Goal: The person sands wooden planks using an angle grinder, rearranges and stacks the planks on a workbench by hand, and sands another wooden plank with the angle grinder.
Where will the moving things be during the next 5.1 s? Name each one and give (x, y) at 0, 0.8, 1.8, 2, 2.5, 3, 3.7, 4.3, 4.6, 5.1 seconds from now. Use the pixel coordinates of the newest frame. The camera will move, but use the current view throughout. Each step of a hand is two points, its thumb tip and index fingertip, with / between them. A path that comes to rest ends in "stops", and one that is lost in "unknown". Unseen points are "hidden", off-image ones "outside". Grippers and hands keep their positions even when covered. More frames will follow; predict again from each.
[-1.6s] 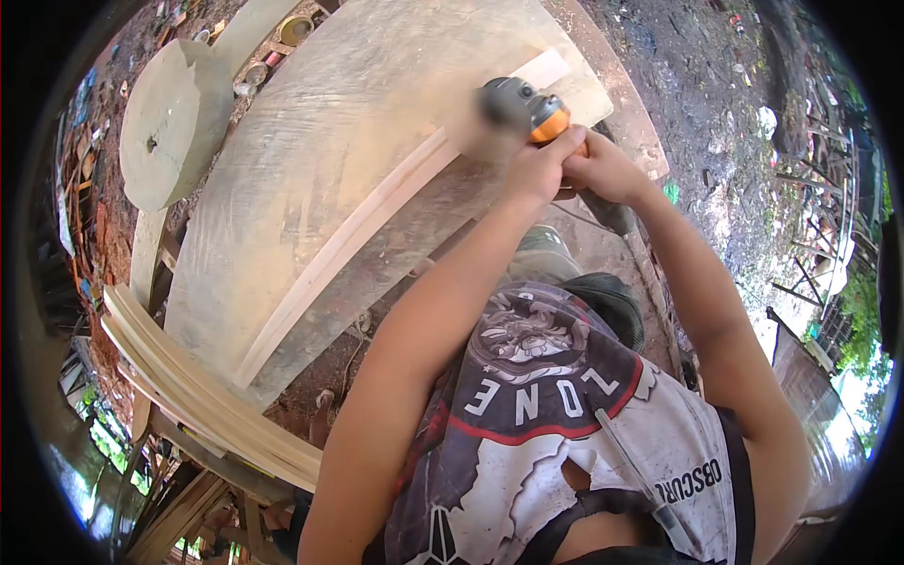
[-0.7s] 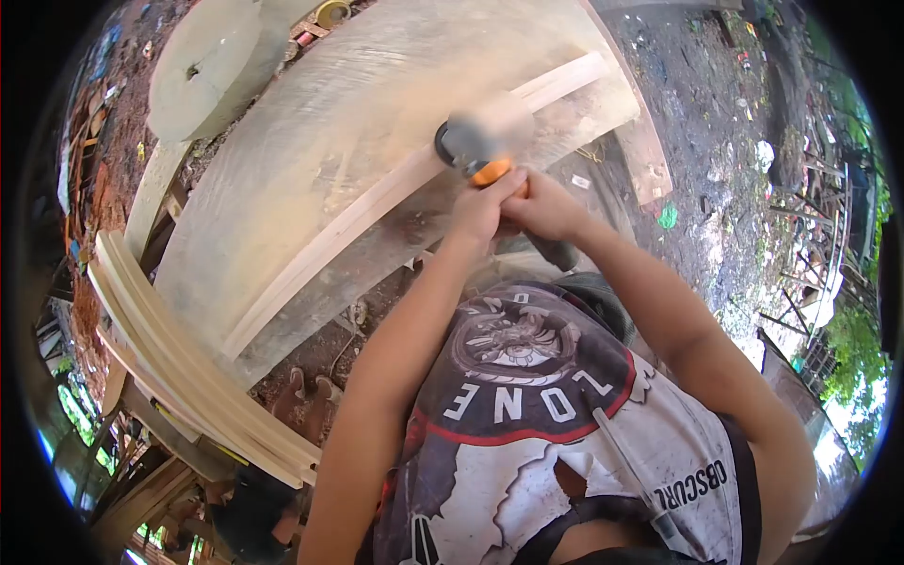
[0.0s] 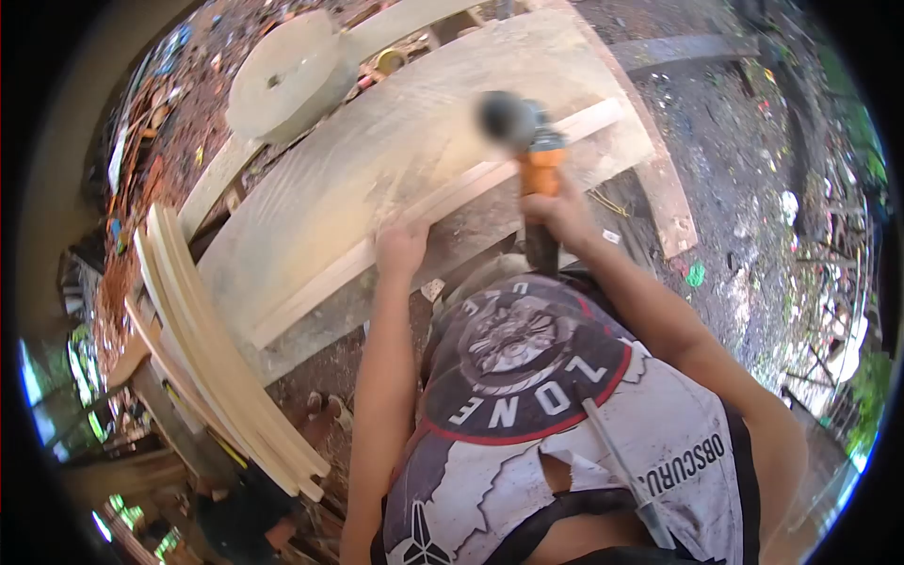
orange and black angle grinder: (538, 172) (568, 151) (427, 246) (370, 269) (255, 351) (272, 352) (381, 304) (297, 341) (337, 310) (561, 170)
pale wooden plank: (424, 215) (413, 256) (405, 230) (392, 227) (402, 225) (412, 235) (428, 220) (436, 227) (439, 229) (425, 234)
left hand: (417, 220)/(404, 217) (396, 280)/(387, 271) (283, 356)/(272, 351) (255, 349)/(261, 342) (269, 357)/(267, 345) (268, 363)/(260, 346) (270, 355)/(268, 333) (261, 335)/(270, 331) stops
right hand: (527, 200)/(530, 179) (567, 171)/(555, 164) (427, 265)/(423, 241) (361, 277)/(361, 257) (246, 362)/(255, 347) (259, 366)/(268, 348) (385, 322)/(387, 302) (296, 362)/(307, 329) (332, 337)/(348, 301) (550, 172)/(552, 174)

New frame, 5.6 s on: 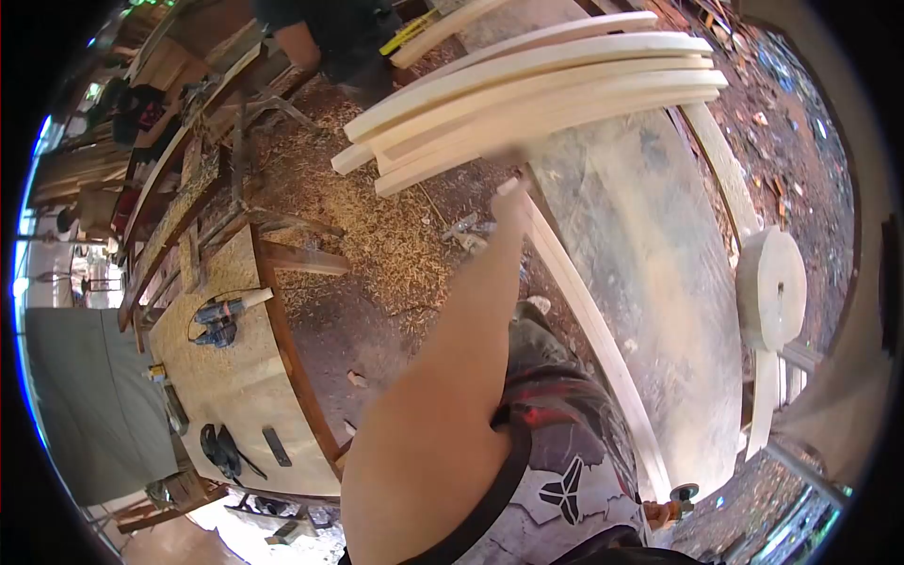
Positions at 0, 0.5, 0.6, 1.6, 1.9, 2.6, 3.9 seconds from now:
orange and black angle grinder: (668, 508) (676, 434) (665, 419) (646, 499) (646, 522) (649, 514) (637, 528)
pale wooden plank: (599, 336) (590, 313) (609, 329) (614, 364) (611, 370) (660, 366) (661, 350)
left hand: (527, 182)/(516, 190) (582, 262)/(583, 270) (595, 253)/(594, 259) (604, 236)/(593, 229) (599, 230)/(587, 221) (645, 277)/(633, 274) (656, 374)/(669, 355)
right hand: (676, 493)/(675, 488) (670, 433)/(667, 437) (657, 417)/(658, 412) (649, 489)/(647, 491) (651, 513)/(646, 514) (660, 522)/(659, 514) (648, 525)/(645, 525)

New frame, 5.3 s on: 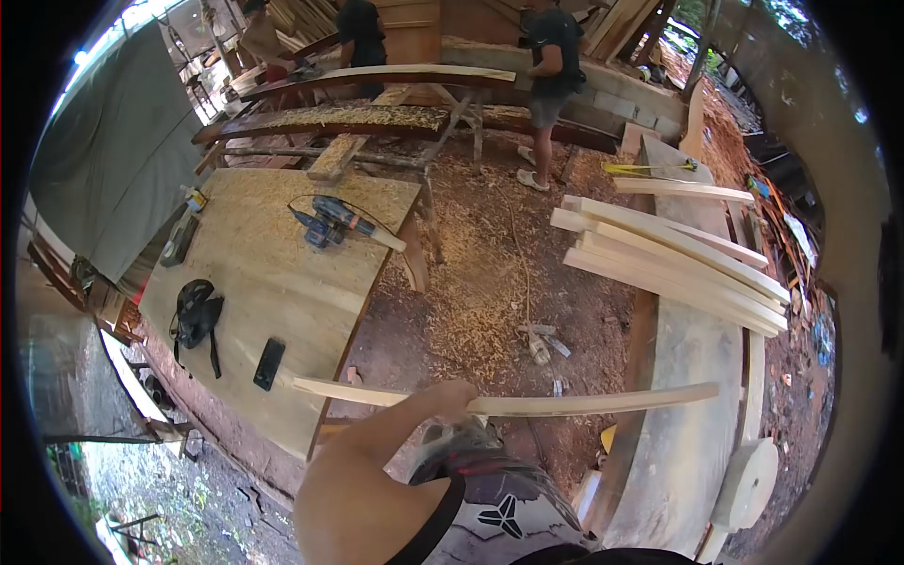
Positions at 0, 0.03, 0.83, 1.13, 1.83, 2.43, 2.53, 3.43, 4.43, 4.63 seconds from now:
pale wooden plank: (508, 405) (506, 403) (614, 363) (643, 358) (638, 238) (654, 209) (656, 212) (659, 205) (677, 228) (677, 228)
left hand: (467, 418)/(472, 406) (468, 415)/(473, 402) (447, 393)/(443, 371) (471, 381)/(462, 360) (528, 232)/(519, 227) (551, 190)/(541, 185) (563, 188)/(547, 183) (604, 187)/(586, 194) (631, 192)/(625, 187) (639, 193)/(630, 184)
right hand: (636, 538)/(641, 544) (634, 530)/(639, 536) (712, 354)/(700, 336) (734, 345)/(720, 333) (695, 232)/(685, 229) (679, 228)/(676, 240) (686, 246)/(685, 257) (670, 352)/(680, 359) (659, 327)/(661, 343) (661, 318)/(661, 337)

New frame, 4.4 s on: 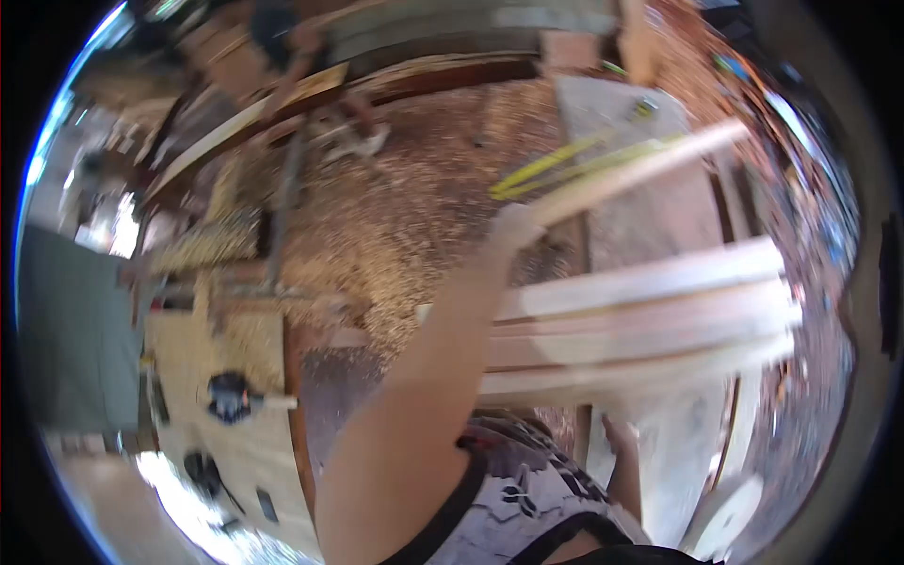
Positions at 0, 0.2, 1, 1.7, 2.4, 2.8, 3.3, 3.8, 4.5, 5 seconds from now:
pinkish-tan wooden plank: (636, 172) (639, 180) (596, 308) (603, 425) (509, 487) (558, 511) outside outside outside outside
left hand: (541, 233)/(533, 218) (550, 247)/(535, 224) (460, 486)/(438, 455) (385, 463)/(386, 444) (333, 496)/(344, 485) (424, 555)/(428, 546) outside outside outside outside
right hand: (602, 414)/(609, 423) (601, 413)/(605, 422) (663, 277)/(637, 271) (559, 501)/(529, 481) (561, 500)/(553, 490) (557, 547)/(550, 533) outside outside outside outside

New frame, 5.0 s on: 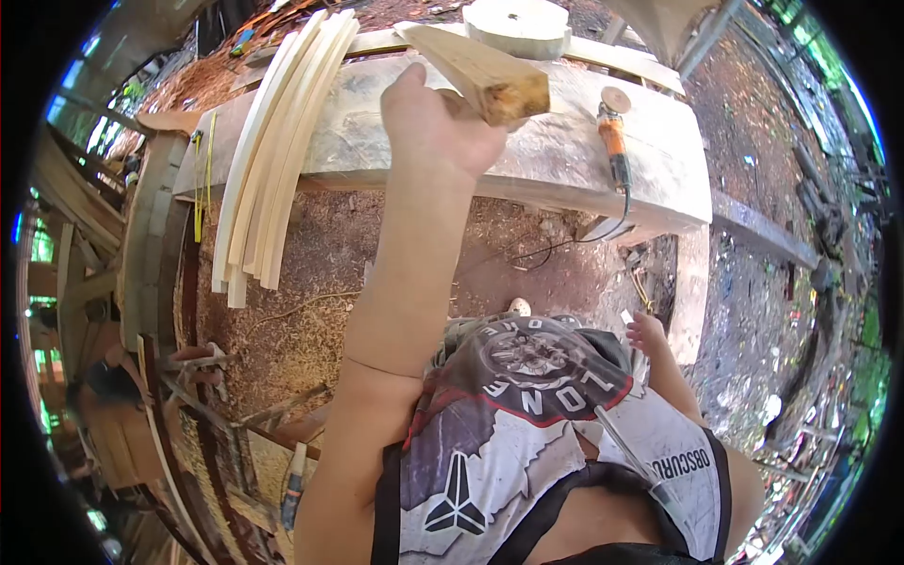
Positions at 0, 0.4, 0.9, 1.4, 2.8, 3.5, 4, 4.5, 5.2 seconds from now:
orange and black angle grinder: (613, 137) (613, 137) (613, 137) (613, 137) (610, 132) (656, 128) (784, 224) (794, 261) (758, 194)
pinkish-tan wooden plank: (477, 68) (478, 82) (450, 162) (423, 161) (404, 171) (454, 152) (546, 125) (569, 133) (562, 136)
left hand: (421, 76)/(464, 75) (490, 88)/(508, 88) (479, 278)/(472, 272) (422, 260)/(435, 274) (412, 229)/(415, 237) (513, 226)/(505, 242) (669, 193)/(673, 211) (586, 145)/(585, 141) (599, 150)/(598, 147)
right hand: (635, 311)/(629, 318) (631, 308)/(627, 314) (633, 299)/(631, 305) (632, 335)/(628, 341) (614, 161)/(629, 162) (647, 154)/(646, 154) (793, 226)/(777, 212) (807, 267)/(798, 251) (776, 207)/(759, 188)

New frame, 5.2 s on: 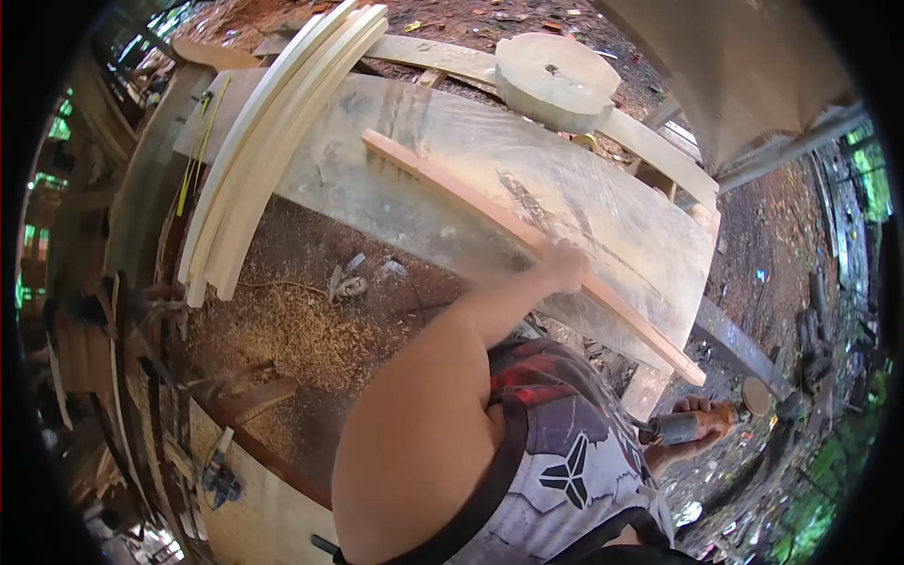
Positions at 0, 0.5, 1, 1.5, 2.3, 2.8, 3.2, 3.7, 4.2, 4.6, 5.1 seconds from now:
orange and black angle grinder: (706, 421) (708, 374) (703, 322) (634, 300) (696, 351) (619, 291) (609, 302) (699, 373) (685, 338) (716, 374) (662, 355)
pinkish-tan wooden plank: (541, 246) (523, 240) (523, 240) (554, 268) (551, 274) (542, 257) (544, 259) (545, 268) (551, 280) (551, 280) (517, 268)
left hand: (570, 282)/(573, 275) (641, 351)/(627, 352) (612, 327)/(607, 321) (571, 231)/(555, 236) (568, 231)/(547, 236) (559, 208)/(553, 216) (515, 185)/(502, 194) (529, 194)/(506, 201) (532, 192)/(508, 203) (527, 193)/(506, 203) (464, 244)/(457, 229)
right hand: (721, 434)/(720, 401) (728, 386)/(722, 364) (697, 329)/(697, 327) (602, 317)/(610, 323) (678, 348)/(675, 354) (588, 296)/(595, 303) (576, 307)/(587, 309) (677, 363)/(677, 371) (654, 338)/(655, 345) (693, 368)/(690, 371) (640, 349)/(640, 350)

